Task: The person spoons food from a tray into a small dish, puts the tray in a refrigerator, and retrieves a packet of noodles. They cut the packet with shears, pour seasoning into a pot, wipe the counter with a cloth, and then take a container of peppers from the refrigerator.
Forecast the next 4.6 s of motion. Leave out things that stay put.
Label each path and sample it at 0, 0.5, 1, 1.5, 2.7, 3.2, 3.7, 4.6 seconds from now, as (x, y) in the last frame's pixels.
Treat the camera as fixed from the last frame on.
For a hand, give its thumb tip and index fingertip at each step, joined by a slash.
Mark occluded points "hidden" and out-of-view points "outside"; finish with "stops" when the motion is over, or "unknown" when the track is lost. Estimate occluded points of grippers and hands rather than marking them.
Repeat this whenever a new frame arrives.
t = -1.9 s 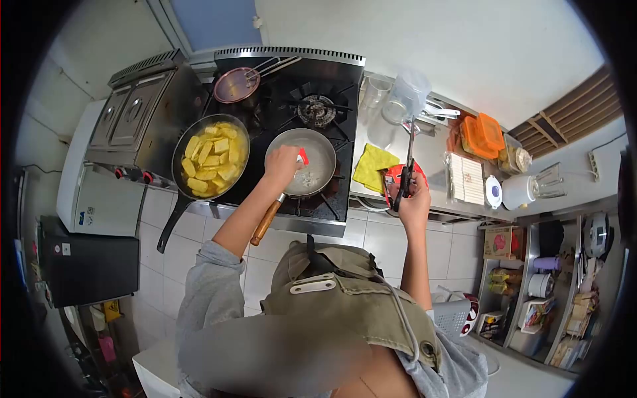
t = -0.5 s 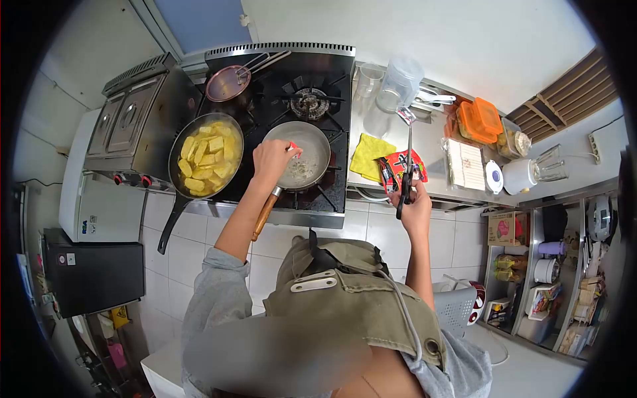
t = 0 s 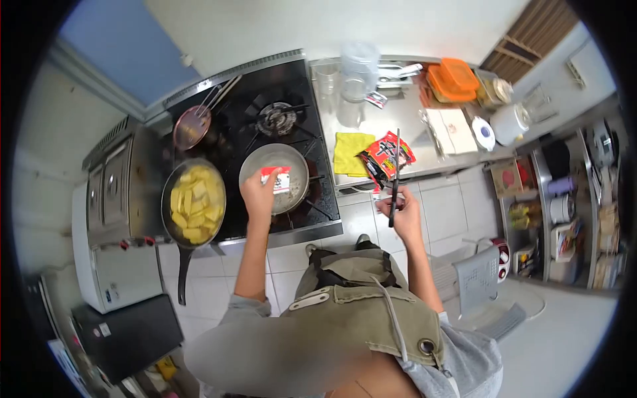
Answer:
black-handled kitchen shears: (395, 184) (440, 144) (430, 126) (436, 124) (434, 151) (412, 162) (395, 170) (336, 223)
small red and white sachet: (278, 179) (417, 161) (419, 137) stops
silver seasoning sachet: (376, 99) (376, 99) (376, 99) (377, 95) (393, 186) (381, 182) (370, 179) (302, 263)
left hand: (279, 172)/(272, 174) (426, 156)/(424, 154) (399, 112)/(394, 101) (392, 100)/(390, 98) (162, 302)/(155, 290) unknown
right hand: (379, 204)/(388, 195) (430, 160)/(439, 154) (429, 142)/(436, 137) (433, 136)/(440, 133) (414, 192)/(414, 171) unknown

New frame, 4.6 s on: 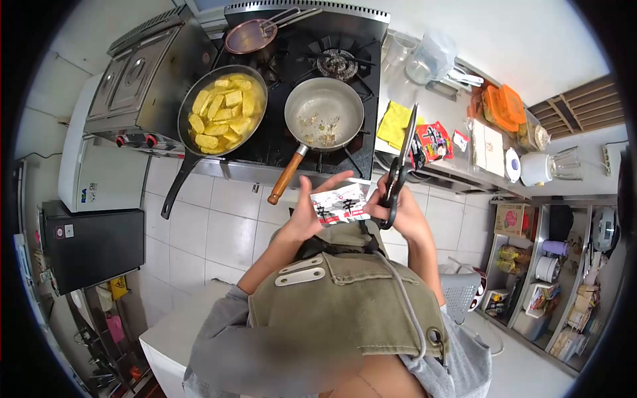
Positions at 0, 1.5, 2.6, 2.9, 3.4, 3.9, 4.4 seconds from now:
black-handled kitchen shears: (400, 171) (359, 169) (361, 50) (429, 71) (459, 130) (452, 133) (457, 138)
silver seasoning sachet: (339, 204) (326, 131) (313, 127) (307, 102) (328, 108) (326, 103) (327, 99)
left hand: (299, 174)/(351, 174) (333, 135)/(322, 114) (316, 120)/(318, 114) (312, 95)/(311, 94) (334, 104)/(331, 101) (328, 109)/(325, 99) (330, 103)/(326, 91)
right hand: (367, 209)/(382, 193) (350, 193)/(357, 175) (367, 79)/(378, 62) (406, 92)/(421, 88) (430, 144)/(449, 137) (427, 150)/(443, 142) (430, 155)/(447, 150)

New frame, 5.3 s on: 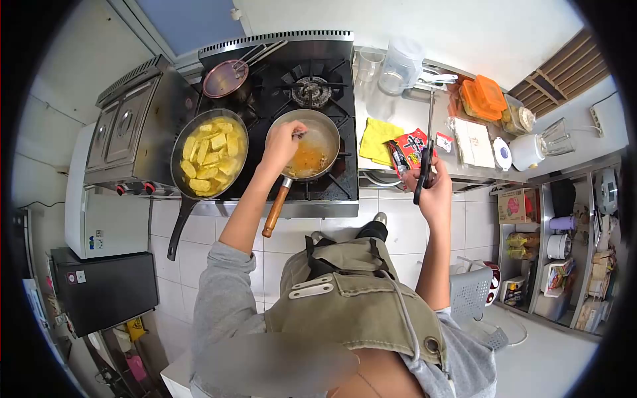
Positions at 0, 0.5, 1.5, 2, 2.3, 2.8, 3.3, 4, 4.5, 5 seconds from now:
black-handled kitchen shears: (427, 154) (424, 156) (423, 162) (421, 163) (425, 165) (420, 164) stops
right hand: (406, 175)/(419, 165) (404, 177)/(417, 166) (405, 182)/(417, 173) (401, 186)/(415, 175) (407, 186)/(417, 175) (402, 186)/(415, 175) stops

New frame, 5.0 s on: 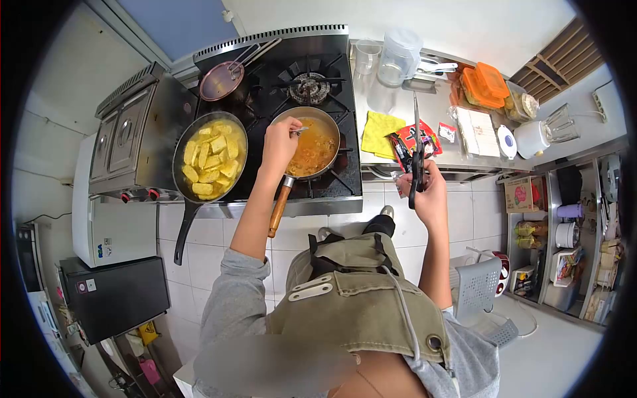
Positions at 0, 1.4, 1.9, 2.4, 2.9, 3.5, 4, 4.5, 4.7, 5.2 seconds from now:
black-handled kitchen shears: (417, 159) (417, 163) (419, 163) (416, 163) (415, 161) (413, 162) (412, 162) (406, 158) (400, 157) (402, 154)
silver seasoning sachet: (299, 130) (298, 142) (297, 138) (296, 145) (298, 144) (294, 139) (294, 138) (301, 140) (299, 129) (286, 120)
left hand: (296, 130)/(299, 123) (299, 139)/(294, 137) (293, 137)/(298, 131) (293, 138)/(291, 135) (296, 139)/(289, 140) (285, 135)/(285, 127) (290, 131)/(290, 128) (296, 139)/(299, 137) (294, 130)/(296, 125) (273, 126)/(277, 116)
right hand: (400, 181)/(413, 171) (400, 186)/(414, 175) (403, 186)/(415, 175) (399, 186)/(412, 175) (399, 184)/(411, 172) (397, 185)/(409, 173) (395, 183)/(407, 172) (389, 181)/(402, 171) (385, 182)/(396, 172) (393, 180)/(402, 169)

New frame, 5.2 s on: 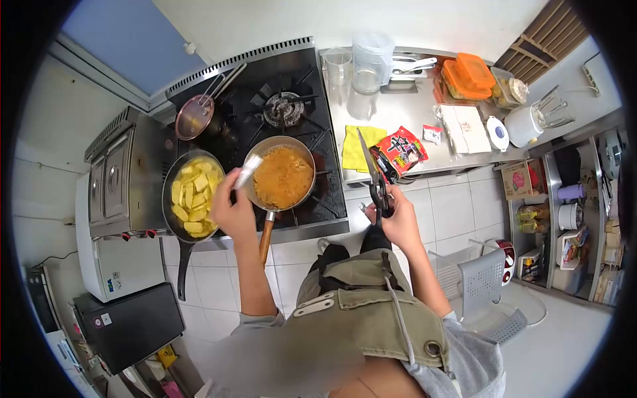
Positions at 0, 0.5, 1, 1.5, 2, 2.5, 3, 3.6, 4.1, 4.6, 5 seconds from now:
black-handled kitchen shears: (376, 181) (377, 184) (392, 174) (457, 146) (482, 153) (428, 148) (248, 335) (165, 368) (148, 391) outside outside
small red and white sachet: (432, 134) (432, 134) (432, 134) (432, 134) (437, 140) (380, 198) (242, 368) (184, 372) (159, 394) outside outside
silver seasoning sachet: (248, 170) (258, 179) (353, 196) (430, 157) (406, 174) (362, 203) (235, 379) (190, 374) outside outside outside
left hand: (237, 178)/(238, 168) (252, 181)/(251, 171) (350, 196)/(347, 186) (433, 153)/(433, 157) (437, 139)/(439, 136) (365, 193)/(358, 192) (232, 378)/(229, 372) (187, 374)/(186, 372) outside outside outside
right hand: (368, 210)/(378, 196) (369, 211)/(380, 199) (378, 202)/(390, 189) (453, 161)/(463, 154) (476, 162)/(481, 165) (427, 164)/(428, 152) (263, 353)/(251, 341) (182, 380)/(171, 371) (159, 397)/(156, 393) outside outside

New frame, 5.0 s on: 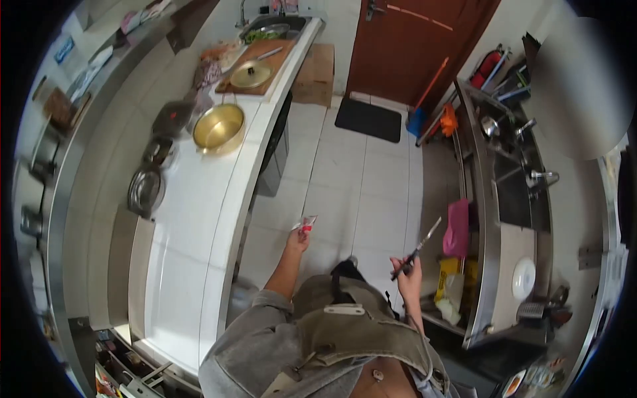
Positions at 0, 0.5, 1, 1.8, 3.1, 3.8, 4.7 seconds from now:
black-handled kitchen shears: (413, 254) (442, 199) (476, 284) outside hidden hidden outside
black refrigerator door: (468, 370) (468, 370) (468, 370) (467, 397) outside outside outside
clear lidded container of peppers: hidden hidden hidden hidden (452, 368) (455, 368) (423, 388)
left hand: (299, 225)/(301, 222) (251, 159)/(244, 158) (315, 137)/(310, 136) (453, 316)/(452, 319) (411, 379)/(407, 378) (458, 373)/(451, 367) (424, 381)/(420, 378)
right hand: (395, 263)/(404, 260) (427, 206)/(432, 202) (474, 267)/(470, 275) outside outside outside outside

